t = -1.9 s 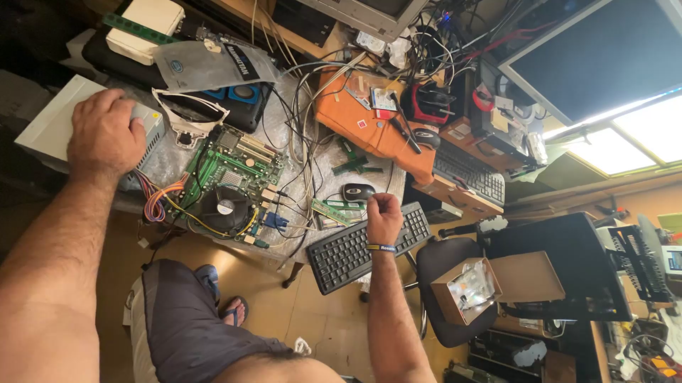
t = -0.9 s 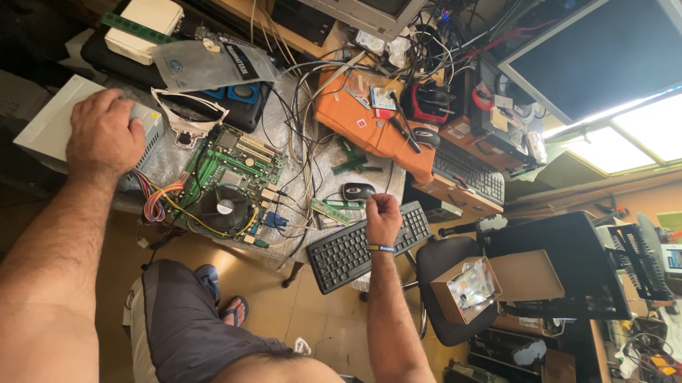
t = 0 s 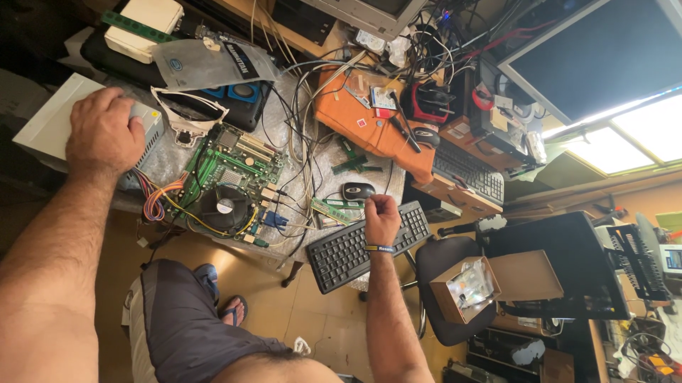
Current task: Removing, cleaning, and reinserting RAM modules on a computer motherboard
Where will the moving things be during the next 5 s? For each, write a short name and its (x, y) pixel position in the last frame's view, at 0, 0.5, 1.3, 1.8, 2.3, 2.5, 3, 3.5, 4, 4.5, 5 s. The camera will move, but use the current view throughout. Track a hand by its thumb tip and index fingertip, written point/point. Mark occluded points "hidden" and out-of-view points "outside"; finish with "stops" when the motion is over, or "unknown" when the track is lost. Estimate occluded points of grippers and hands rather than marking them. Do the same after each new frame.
left hand: (136, 122)/(131, 104) (137, 122)/(131, 104) (138, 122)/(131, 105) (139, 122)/(131, 104) (140, 124)/(132, 105) (138, 123)/(131, 100) (136, 115)/(125, 96) (169, 238)/(162, 243) (181, 217)/(177, 229) (186, 220)/(182, 228) (173, 232)/(165, 232)
right hand: (369, 200)/(370, 200) (368, 201)/(370, 201) (362, 212)/(365, 211) (361, 214)/(364, 213) (366, 217)/(368, 222) (367, 217)/(369, 218) (262, 167)/(269, 165) (210, 156)/(227, 157) (218, 154)/(231, 154) (216, 154)/(233, 155) (219, 167)/(211, 155)

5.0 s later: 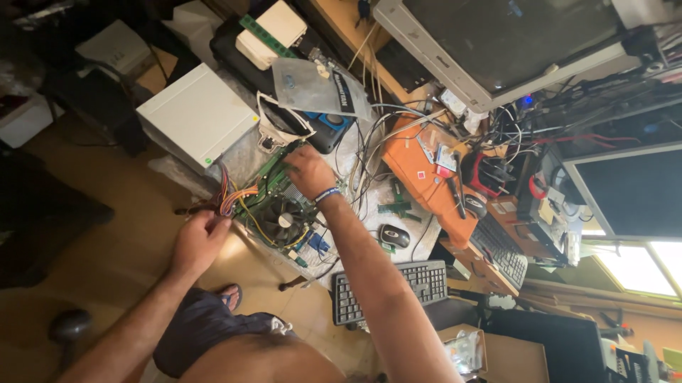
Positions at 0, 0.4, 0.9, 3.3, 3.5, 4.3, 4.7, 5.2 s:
green RAM stick: (273, 178) (277, 168) (396, 217) (418, 219) (416, 222) (411, 230) stops
green RAM stick: hidden hidden hidden hidden (411, 222) (438, 253) (365, 221) (312, 164)
left hand: (229, 221)/(219, 217) (216, 235)/(212, 229) (184, 268)/(181, 264) (388, 301)/(373, 277) unknown
right hand: (285, 172)/(282, 159) (286, 165)/(290, 163) (404, 238)/(405, 236) (423, 222)/(418, 212) (415, 221)/(416, 213) (441, 253)/(438, 250) (393, 223)/(389, 220) (326, 156)/(326, 155)

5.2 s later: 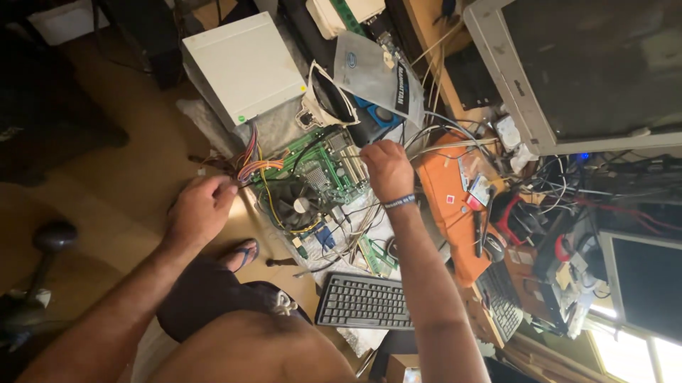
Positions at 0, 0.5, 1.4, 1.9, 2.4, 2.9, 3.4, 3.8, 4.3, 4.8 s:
green RAM stick: (343, 160) (298, 156) (296, 154) (295, 159) (295, 157) (299, 155) (298, 157) (301, 156) (316, 148) (351, 98)
black SATA cable: (297, 157) (297, 157) (297, 157) (297, 157) (297, 157) (297, 157) (297, 157) (297, 157) (297, 157) (315, 152)
left hand: (235, 188)/(228, 179) (248, 180)/(239, 189) (254, 177)/(240, 191) (247, 177)/(240, 187) (256, 194)/(247, 191) (241, 173)/(244, 179) (236, 151)/(230, 154) (234, 186)/(225, 163) (232, 185)/(229, 171) (303, 178)/(310, 159)
right hand: (361, 156)/(362, 155) (314, 150)/(316, 150) (314, 144)/(313, 146) (313, 146)/(314, 149) (314, 146)/(315, 147) (322, 145)/(323, 145) (319, 146)/(318, 147) (318, 147)/(317, 148) (334, 151)/(331, 149) (350, 132)/(345, 127)

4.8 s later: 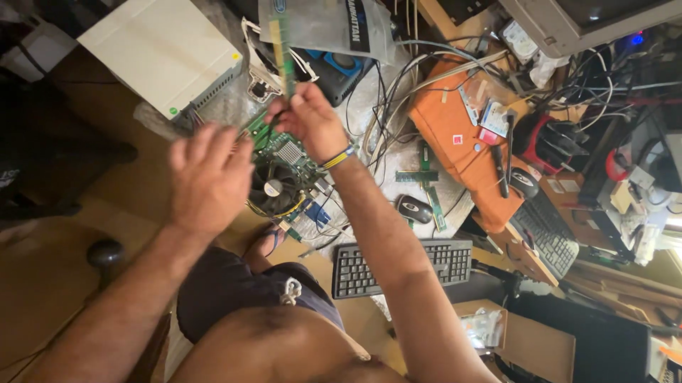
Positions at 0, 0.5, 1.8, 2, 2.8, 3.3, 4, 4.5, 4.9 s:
green RAM stick: (282, 55) (317, 55) (262, 141) (258, 142) (256, 133) (253, 135) (249, 142) (253, 135) (254, 135)
black SATA cable: (271, 130) (285, 143) (222, 144) stops
left hand: (251, 165)/(248, 142) (269, 181)/(274, 159) (199, 206)/(183, 195) (211, 198)/(208, 195) (226, 167)/(218, 175) (226, 167)/(219, 167) (231, 160)/(223, 166) (234, 157)/(225, 158) (237, 158)/(225, 159)
right hand: (294, 97)/(288, 93) (321, 88)/(316, 86) (277, 128)/(278, 126) (274, 130)/(275, 130) (278, 114)/(277, 115) (284, 115)/(276, 115) (256, 133)/(280, 116) (262, 134)/(281, 116) (264, 132)/(279, 116)

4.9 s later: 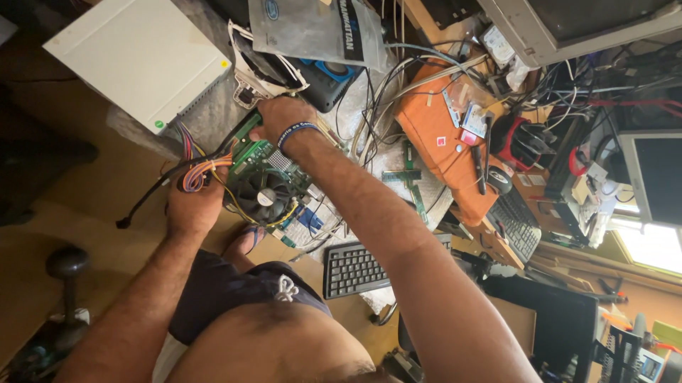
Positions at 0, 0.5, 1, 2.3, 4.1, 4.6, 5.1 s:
green RAM stick: (241, 139) (245, 146) (243, 146) (245, 145) (254, 149) stops
left hand: (226, 165)/(213, 166) (209, 186)/(206, 207) (211, 177)/(205, 186) (220, 168)/(211, 172) (130, 239)/(128, 230) (118, 125)/(117, 110) (189, 32)/(188, 21)
right hand: (252, 137)/(266, 119) (254, 132)/(274, 122) (256, 132)/(269, 120) (255, 128)/(273, 118) (380, 240)/(382, 236) (378, 260)/(385, 265) (349, 289)/(355, 277)

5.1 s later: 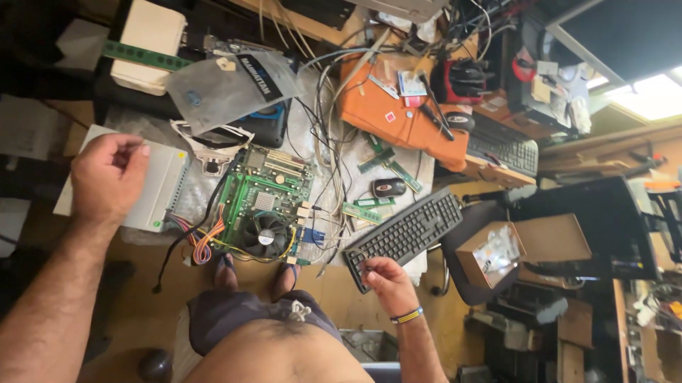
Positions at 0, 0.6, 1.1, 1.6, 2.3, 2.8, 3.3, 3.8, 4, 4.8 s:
left hand: (143, 148)/(138, 141) (143, 152)/(128, 139) (166, 154)/(148, 142) (219, 143)/(205, 127) (177, 147)/(147, 140) stops
right hand: (369, 276)/(370, 264) (395, 270)/(406, 258) (372, 352)/(373, 339) (397, 294)/(405, 291) (408, 276)/(403, 262) (402, 271)/(398, 257) (403, 272)/(406, 261) (408, 272)/(407, 270) stops

